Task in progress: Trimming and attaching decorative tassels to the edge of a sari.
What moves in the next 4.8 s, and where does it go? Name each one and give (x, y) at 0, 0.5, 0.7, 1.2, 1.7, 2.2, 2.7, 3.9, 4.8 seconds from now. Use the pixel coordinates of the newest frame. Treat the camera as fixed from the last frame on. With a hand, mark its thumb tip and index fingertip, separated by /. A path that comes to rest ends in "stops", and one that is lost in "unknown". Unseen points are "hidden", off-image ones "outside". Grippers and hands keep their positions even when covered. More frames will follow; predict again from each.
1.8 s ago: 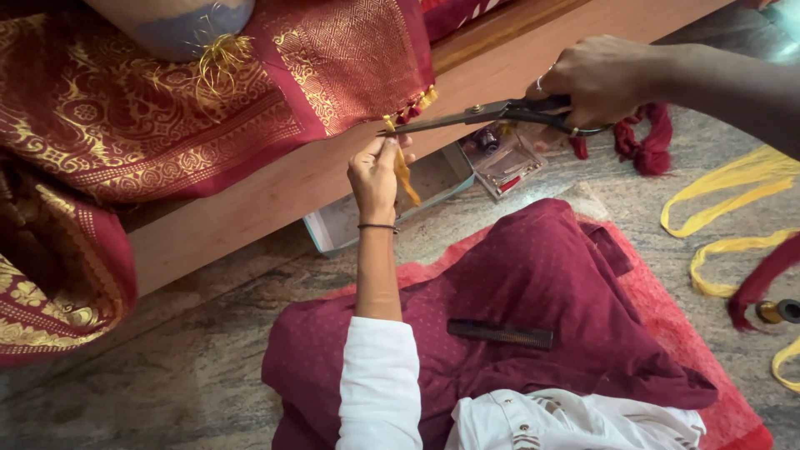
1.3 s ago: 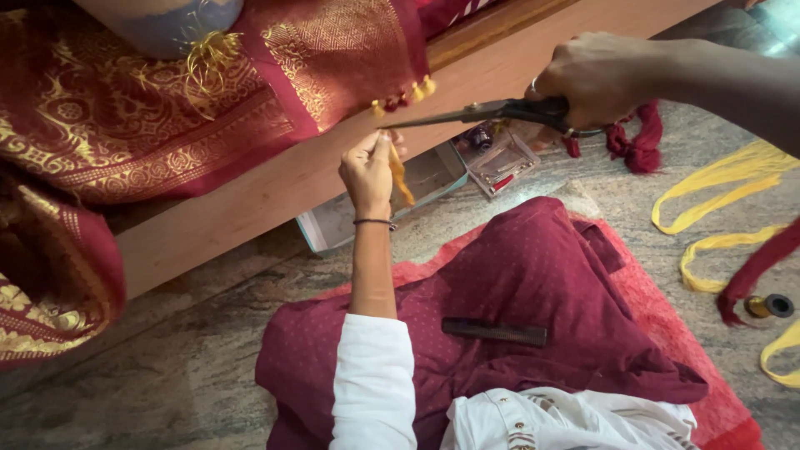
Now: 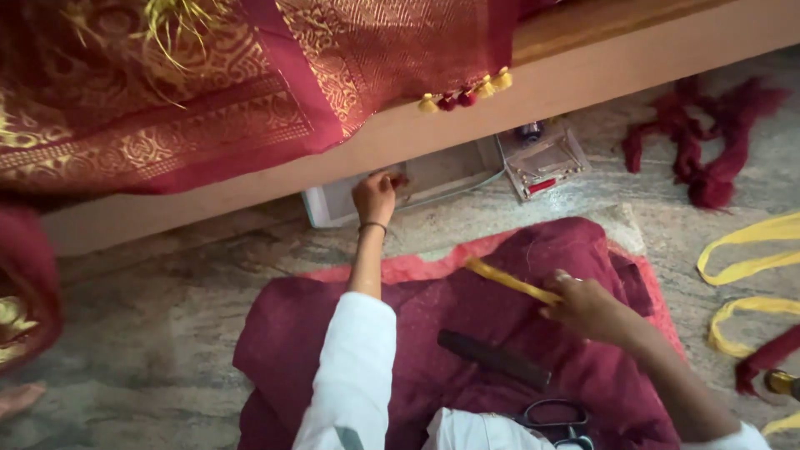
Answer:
yellow thread bundle with needle: (515, 283) (507, 283) (507, 283) (507, 283) (507, 283) (507, 283) (507, 283) (431, 182) (419, 167)
maroon and gold sari: (181, 94) (181, 94) (181, 94) (101, 69) (96, 76) (114, 76) (143, 73) (141, 78) (134, 78)
left hand: (390, 177)/(392, 174) (378, 171)/(373, 181) (398, 122)/(392, 98) (404, 105)/(419, 93) (413, 101)/(417, 97) (417, 100)/(428, 102) (396, 99)/(402, 89) (402, 111)/(407, 122) (403, 113)/(396, 147)
right hand: (541, 307)/(553, 290) (545, 223)/(551, 200) (505, 115)/(506, 105) (484, 75)/(469, 80) (454, 105)/(461, 84) (458, 91)/(465, 73) (554, 281)/(557, 278) (432, 130)/(427, 124) (430, 127)/(415, 119)

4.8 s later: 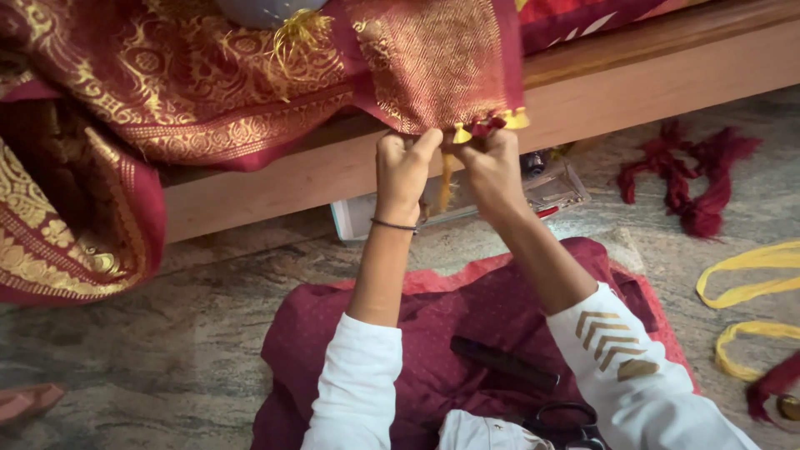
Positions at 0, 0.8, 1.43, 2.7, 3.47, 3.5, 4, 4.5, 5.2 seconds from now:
yellow thread bundle with needle: (446, 179) (453, 181) (433, 180) (455, 166) (431, 176) (431, 179) (432, 120) (450, 47) (456, 54)
left hand: (434, 134)/(427, 162) (436, 128)/(444, 131) (413, 108)/(434, 126) (444, 134)/(446, 115) (432, 115)/(443, 113) (433, 115)/(445, 114) (431, 123)/(449, 121) (422, 129)/(451, 118) (442, 124)/(441, 100)
right hand: (456, 146)/(444, 139) (462, 148)/(486, 120) (447, 123)/(437, 127) (456, 108)/(448, 102) (440, 78)/(427, 88) (441, 76)/(431, 90) (453, 28)/(447, 13) outside outside

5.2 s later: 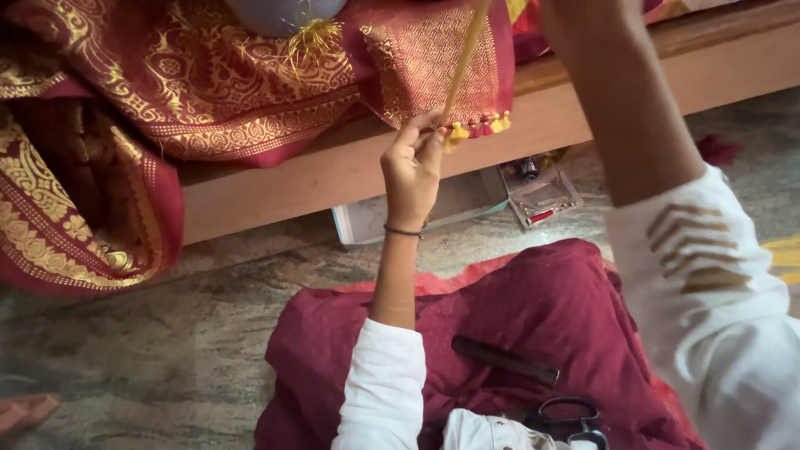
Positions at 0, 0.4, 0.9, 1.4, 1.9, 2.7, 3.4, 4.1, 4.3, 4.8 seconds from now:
dark comb: (505, 360) (505, 360) (505, 360) (505, 360) (505, 360) (528, 202) (512, 163) (538, 164) (527, 174) (531, 169)
yellow thread bundle with needle: (464, 63) (459, 181) (433, 187) (429, 154) (444, 158) (441, 166) (435, 168) (439, 175) (450, 181) (442, 162)
left hand: (442, 132)/(441, 109) (437, 142)/(423, 151) (426, 146)/(413, 158) (422, 154)/(410, 135) (443, 137)/(455, 142) (434, 131)/(445, 133) (429, 125)/(439, 130) (437, 133)/(447, 132) (438, 136)/(449, 137) (440, 139)/(449, 149)
right hand: outside (483, 244)/(477, 253) (459, 159)/(445, 177) (435, 145)/(429, 159) (447, 155)/(444, 156) (525, 195)/(504, 181) (525, 152)/(501, 140) (522, 153)/(498, 147) (517, 169)/(502, 165) (524, 160)/(511, 158)

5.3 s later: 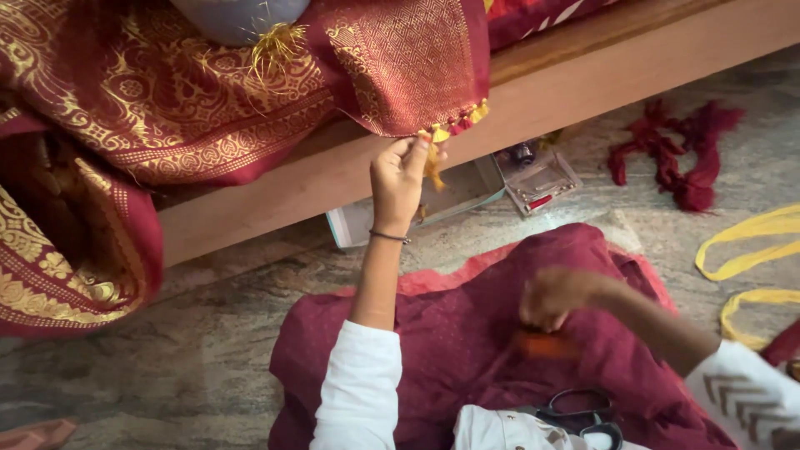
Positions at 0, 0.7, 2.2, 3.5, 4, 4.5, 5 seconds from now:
dark comb: (545, 344) (521, 368) (522, 163) (473, 348) stops
yellow thread bundle with needle: (434, 166) (427, 160) (434, 168) (434, 157) (446, 196) (446, 191) (446, 186)
maroon and gold sari: (228, 110) (231, 119) (238, 123) (236, 121) (236, 118) (241, 105) (254, 101)
left hand: (422, 139)/(436, 138) (415, 153)/(429, 150) (429, 142)/(437, 134) (421, 157)/(434, 151) (431, 149)/(443, 151) (444, 164)/(415, 140) (446, 158)/(421, 138)
right hand: (528, 318)/(529, 322) (435, 158)/(428, 165) (494, 148)/(492, 155) (437, 163)/(429, 170) (440, 161)/(430, 170) (381, 125)/(371, 107) (373, 146)/(376, 140)

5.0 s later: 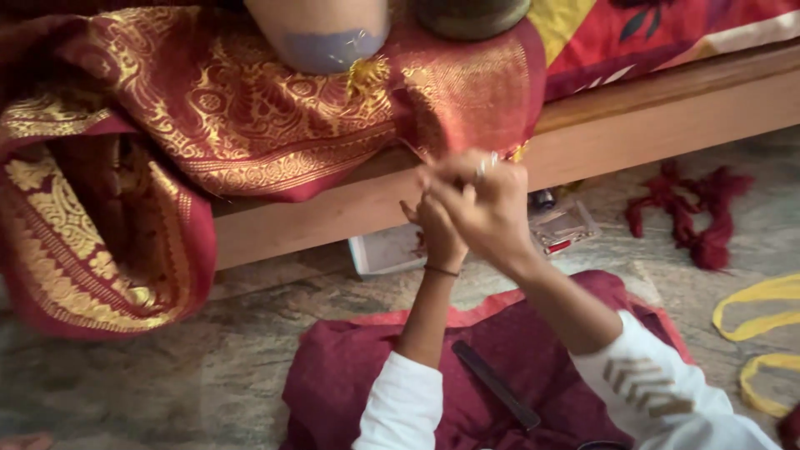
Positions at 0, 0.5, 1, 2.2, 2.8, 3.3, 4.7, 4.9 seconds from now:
yellow thread bundle with needle: (477, 222) (478, 217) (473, 215) (460, 208) (453, 213) hidden (457, 184) (451, 206)
maroon and gold sari: (298, 122) (302, 119) (302, 119) (285, 124) (284, 131) (288, 127) (274, 130) (284, 126)
thin gold thread strand: (422, 155) hidden hidden (493, 173) (458, 178) (437, 179) (456, 176) (437, 177)
left hand: (477, 195)/(453, 173) (476, 178)/(475, 176) (473, 177)/(470, 175) (465, 174)/(471, 183) (456, 181)/(467, 186) (464, 186)/(460, 183) stops

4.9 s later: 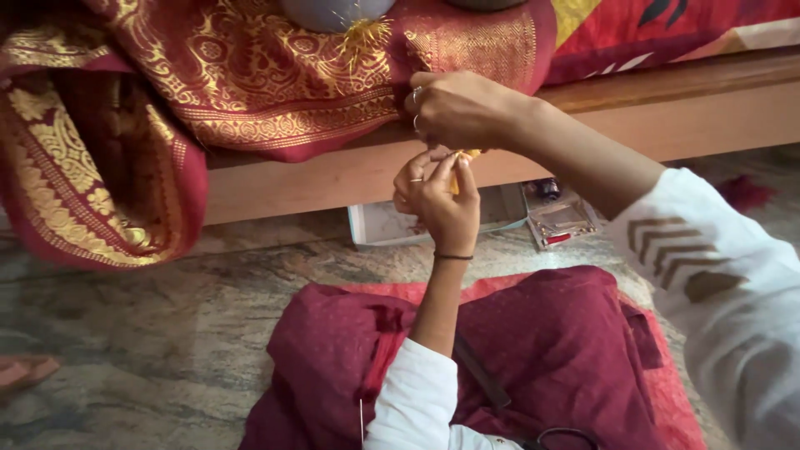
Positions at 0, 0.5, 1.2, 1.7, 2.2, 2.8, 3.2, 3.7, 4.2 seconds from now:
yellow thread bundle with needle: (455, 180) (460, 157) (449, 181) (449, 158) (456, 157) (466, 190) (462, 178) (466, 196) (474, 182)
thin gold thread strand: (444, 149) (469, 151) (443, 146) (458, 157) (466, 155) (473, 157) (470, 156) (472, 151) (478, 143)
left hand: (464, 160)/(461, 158) (460, 159)/(464, 157) (463, 160)/(461, 159) (452, 163)/(455, 161) (456, 159)/(459, 158) (461, 156)/(462, 165) (462, 157)/(461, 169) (466, 155)/(463, 163) (473, 155)/(473, 141)
right hand: (433, 142)/(442, 136) (479, 158)/(474, 148) (453, 143)/(450, 141) (469, 164)/(462, 155) (480, 165)/(475, 154) (488, 167)/(481, 163) (485, 151)/(480, 153) (480, 149)/(472, 151) (483, 140)/(479, 143)

